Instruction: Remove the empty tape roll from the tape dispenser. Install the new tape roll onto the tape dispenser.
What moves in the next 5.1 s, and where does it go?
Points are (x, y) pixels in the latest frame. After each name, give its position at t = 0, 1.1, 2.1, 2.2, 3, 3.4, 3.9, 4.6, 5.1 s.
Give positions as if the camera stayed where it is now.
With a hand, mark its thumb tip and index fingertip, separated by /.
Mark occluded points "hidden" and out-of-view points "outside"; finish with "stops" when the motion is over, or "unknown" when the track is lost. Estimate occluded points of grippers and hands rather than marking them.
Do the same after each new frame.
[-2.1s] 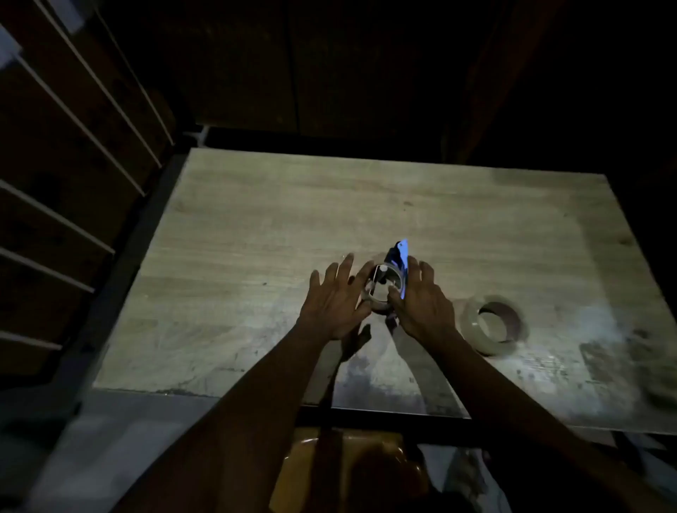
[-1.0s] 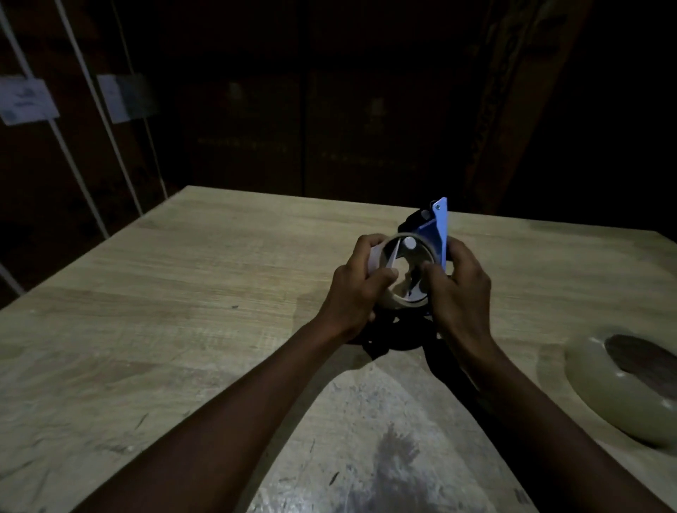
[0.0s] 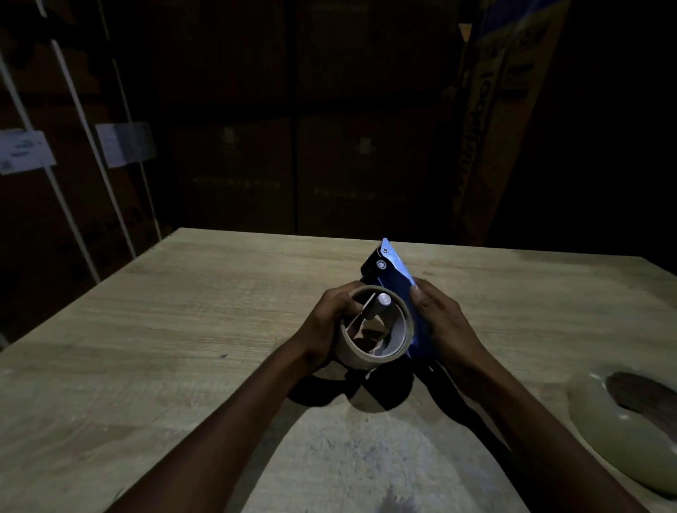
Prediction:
blue tape dispenser: (395, 291) (379, 328) (371, 294) (368, 293) (356, 289) (360, 299) (375, 338) (382, 342) (359, 332)
empty cardboard tape roll: (374, 327) (414, 299) (415, 305) (411, 306) (445, 275) (449, 278) (449, 306) (459, 310) (459, 310)
left hand: (357, 306)/(387, 302) (339, 280)/(363, 319) (346, 275)/(362, 286) (347, 277)/(359, 287) (335, 273)/(341, 277) (333, 278)/(336, 298) (342, 284)/(343, 292) (362, 296)/(356, 269) (551, 381)/(569, 309)
right hand: (410, 284)/(388, 278) (410, 320)/(406, 327) (392, 326)/(419, 263) (385, 330)/(416, 261) (449, 289)/(454, 245) (430, 284)/(479, 249) (436, 309)/(472, 274) (440, 295)/(464, 262) (569, 313)/(596, 260)

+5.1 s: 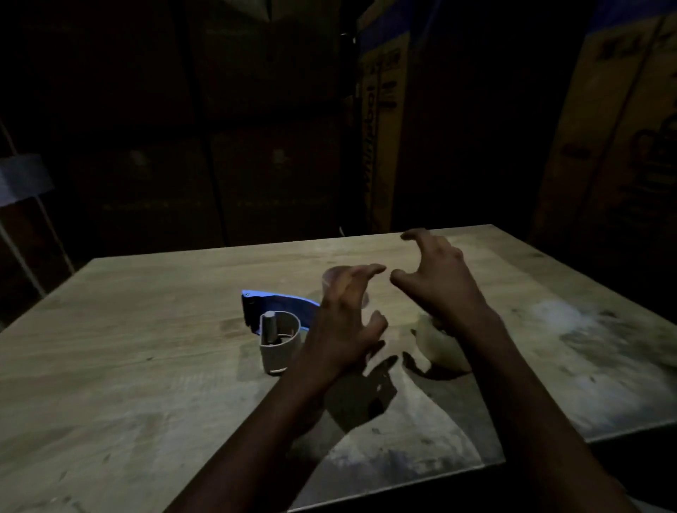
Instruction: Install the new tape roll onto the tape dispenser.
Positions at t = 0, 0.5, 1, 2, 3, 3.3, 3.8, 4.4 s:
full clear tape roll: (440, 345) (451, 341) (424, 300) (284, 294) (282, 297) (261, 313) (264, 321) (270, 321)
left hand: (379, 316)/(385, 268) (423, 303)/(431, 284) (393, 281)/(405, 267) (233, 270)/(254, 271) (239, 277)/(236, 265) (233, 284)/(232, 276) (239, 291)/(238, 284) (243, 285)/(242, 277)
right hand: (390, 271)/(406, 233) (415, 341)/(434, 271) (397, 305)/(414, 236) (277, 311)/(266, 239) (266, 315)/(268, 246) (232, 327)/(253, 264) (232, 332)/(256, 269) (242, 331)/(263, 270)

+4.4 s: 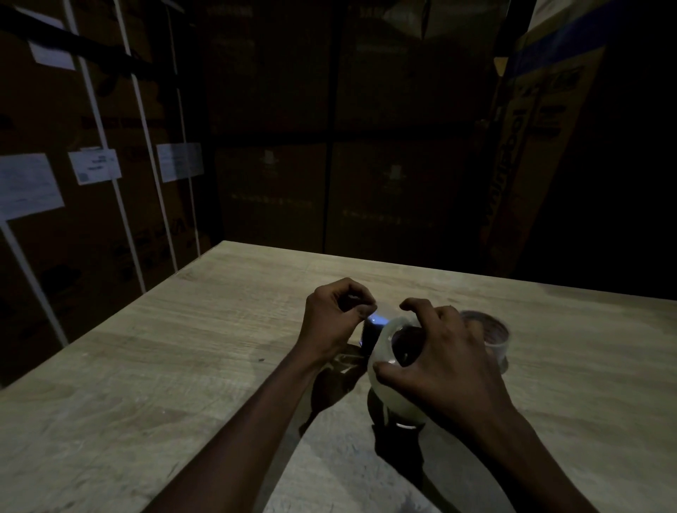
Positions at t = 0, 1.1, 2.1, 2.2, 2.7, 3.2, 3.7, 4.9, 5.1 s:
blue tape dispenser: (374, 331) (374, 331) (398, 353) (398, 353) (395, 352) stops
full clear tape roll: (408, 367) (425, 364) (448, 359) (447, 359) (445, 364) stops
left hand: (370, 309)/(373, 300) (386, 311)/(398, 308) (397, 328)/(410, 294) (396, 328)/(408, 294) (389, 332)/(402, 294) (386, 327)/(391, 323) (380, 335)/(383, 324) (381, 331)/(384, 328) (381, 333)/(383, 319)
right hand: (375, 370)/(403, 300) (405, 377)/(404, 298) (439, 372)/(419, 301) (438, 371)/(420, 301) (427, 375)/(414, 302) (425, 375)/(412, 300) (422, 378)/(410, 304) stops

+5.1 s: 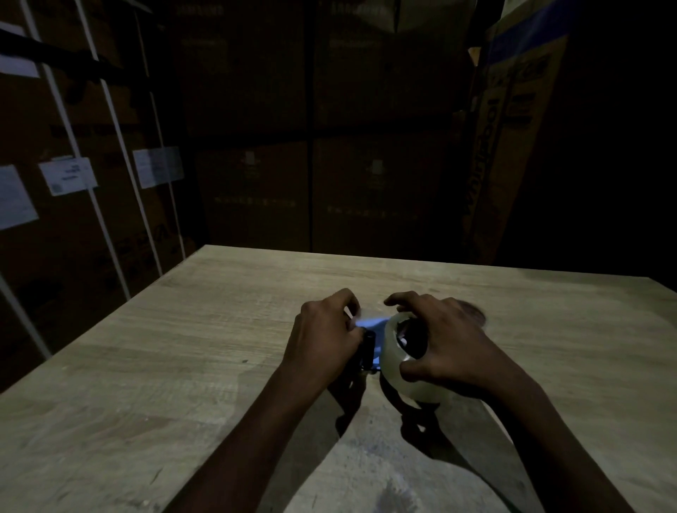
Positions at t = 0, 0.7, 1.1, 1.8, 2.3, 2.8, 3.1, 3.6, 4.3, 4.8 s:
blue tape dispenser: (373, 344) (374, 344) (374, 344) (373, 341) (383, 336) (387, 336) (386, 333) (386, 333) (394, 335) (394, 336)
full clear tape roll: (416, 354) (416, 355) (416, 356) (416, 365) (420, 367) (423, 369) (423, 368) (422, 367) (428, 371) (429, 372)
left hand: (360, 326)/(361, 312) (357, 330)/(357, 324) (359, 331)/(356, 326) (353, 340)/(351, 343) (362, 342)/(354, 345) (360, 343)/(358, 345) (361, 342)/(358, 341) (360, 342)/(361, 341) (364, 336)/(367, 338) (365, 339)/(367, 338)
right hand: (395, 368)/(384, 297) (394, 368)/(384, 297) (395, 370)/(383, 299) (399, 383)/(380, 308) (412, 341)/(425, 305) (437, 355)/(433, 325) (442, 320)/(443, 307) (442, 341)/(439, 324) (420, 350)/(423, 305) (427, 341)/(421, 311)

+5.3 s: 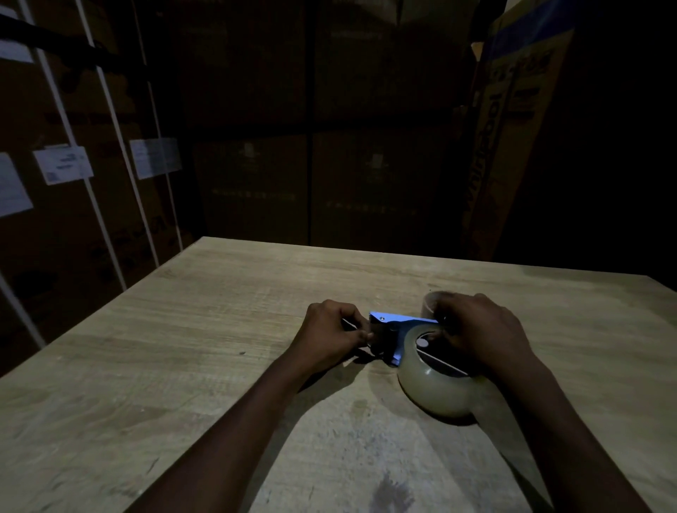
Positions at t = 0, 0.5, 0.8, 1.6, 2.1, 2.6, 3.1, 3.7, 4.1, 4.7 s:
full clear tape roll: (439, 369) (441, 370) (440, 370) (439, 368) (436, 365) (431, 357) stops
left hand: (366, 338)/(370, 334) (367, 334)/(367, 328) (369, 332)/(367, 330) (368, 338)/(365, 334) (371, 342)/(364, 343) (366, 340)/(359, 342) (363, 340)/(359, 341) (354, 327)/(354, 328) (355, 326)/(357, 321) (356, 323)/(360, 315)
right hand: (434, 329)/(435, 318) (439, 336)/(431, 317) (436, 339)/(433, 321) (420, 395)/(407, 321) (430, 398)/(410, 318) (410, 374)/(416, 310) (396, 356)/(422, 298) (398, 362)/(418, 301) stops

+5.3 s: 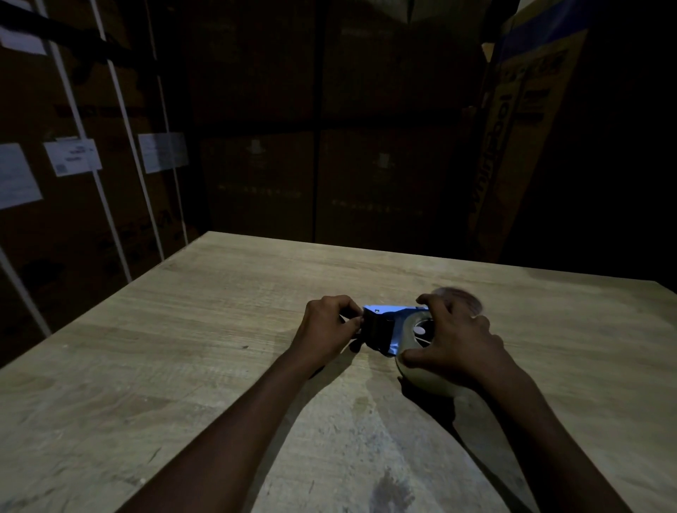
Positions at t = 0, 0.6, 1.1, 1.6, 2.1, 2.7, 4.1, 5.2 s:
right hand: (400, 359)/(419, 299) (400, 360)/(420, 302) (401, 359)/(418, 301) (401, 360)/(419, 302) (400, 360)/(418, 301) (400, 360)/(418, 302) (400, 359)/(418, 301) (421, 338)/(420, 297)

